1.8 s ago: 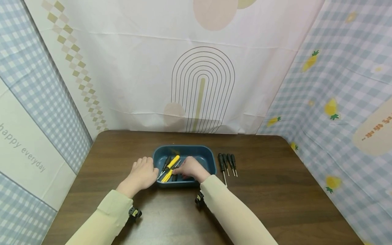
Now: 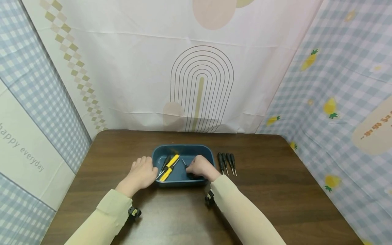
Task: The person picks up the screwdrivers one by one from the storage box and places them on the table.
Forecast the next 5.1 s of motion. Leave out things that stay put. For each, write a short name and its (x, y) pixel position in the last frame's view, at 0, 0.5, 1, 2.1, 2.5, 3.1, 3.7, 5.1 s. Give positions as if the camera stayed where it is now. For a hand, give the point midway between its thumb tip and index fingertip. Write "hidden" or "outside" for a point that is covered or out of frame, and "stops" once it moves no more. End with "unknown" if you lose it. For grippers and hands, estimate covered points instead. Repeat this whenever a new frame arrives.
black-handled screwdriver: (187, 169) (192, 162) (200, 155) (231, 155) (238, 161) (238, 165) stops
right hand: (192, 171) (195, 163) (202, 156) (232, 155) (239, 161) (240, 166) (239, 166) (235, 151)

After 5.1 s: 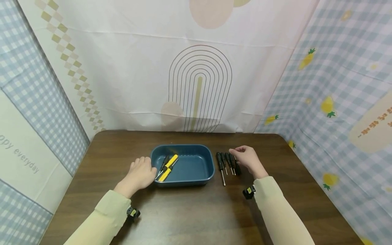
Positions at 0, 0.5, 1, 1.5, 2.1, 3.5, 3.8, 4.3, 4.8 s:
yellow-handled screwdriver: (168, 171) (168, 171) (168, 171) (168, 171) (172, 171) (187, 168) (191, 162) (198, 158) (203, 156)
right hand: (234, 150) (220, 143) (191, 155) (173, 172) (175, 171) (190, 167) (191, 159) (197, 154) (203, 151)

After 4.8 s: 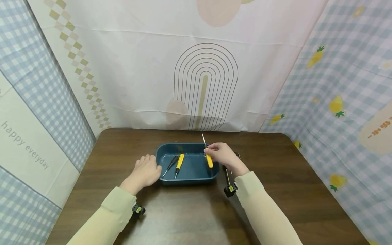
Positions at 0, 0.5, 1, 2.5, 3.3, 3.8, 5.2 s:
yellow-handled screwdriver: (208, 154) (215, 154) (226, 157) (247, 165) stops
right hand: (207, 150) (214, 150) (227, 153) (247, 164) (247, 163) (246, 163) (228, 147)

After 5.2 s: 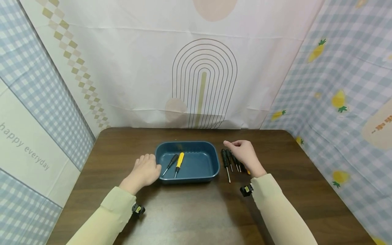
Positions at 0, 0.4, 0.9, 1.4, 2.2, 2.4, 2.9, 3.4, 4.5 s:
yellow-handled screwdriver: (179, 164) (179, 164) (179, 164) (179, 164) (179, 164) (179, 164) (187, 163) (189, 163) (193, 154)
right hand: (228, 145) (214, 143) (199, 147) (189, 159) (183, 163) (183, 162) (190, 162) (193, 162) (194, 152)

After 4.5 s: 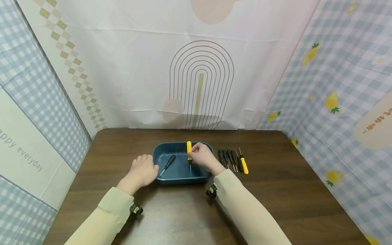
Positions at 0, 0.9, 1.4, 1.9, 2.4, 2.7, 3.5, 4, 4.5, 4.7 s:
yellow-handled screwdriver: (190, 154) (208, 147) (217, 145) (230, 144) (242, 152) (248, 156) (248, 161) stops
right hand: (191, 153) (209, 144) (218, 142) (230, 140) (243, 148) (249, 152) (249, 159) stops

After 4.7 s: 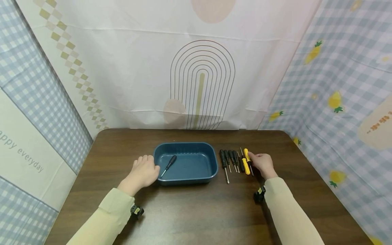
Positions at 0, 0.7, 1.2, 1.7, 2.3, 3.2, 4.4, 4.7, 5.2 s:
black-handled screwdriver: (169, 164) (169, 164) (169, 164) (169, 164) (169, 164) (169, 165) (188, 165) stops
right hand: (251, 157) (237, 139) (219, 134) (203, 137) (185, 150) (178, 161) (192, 161) stops

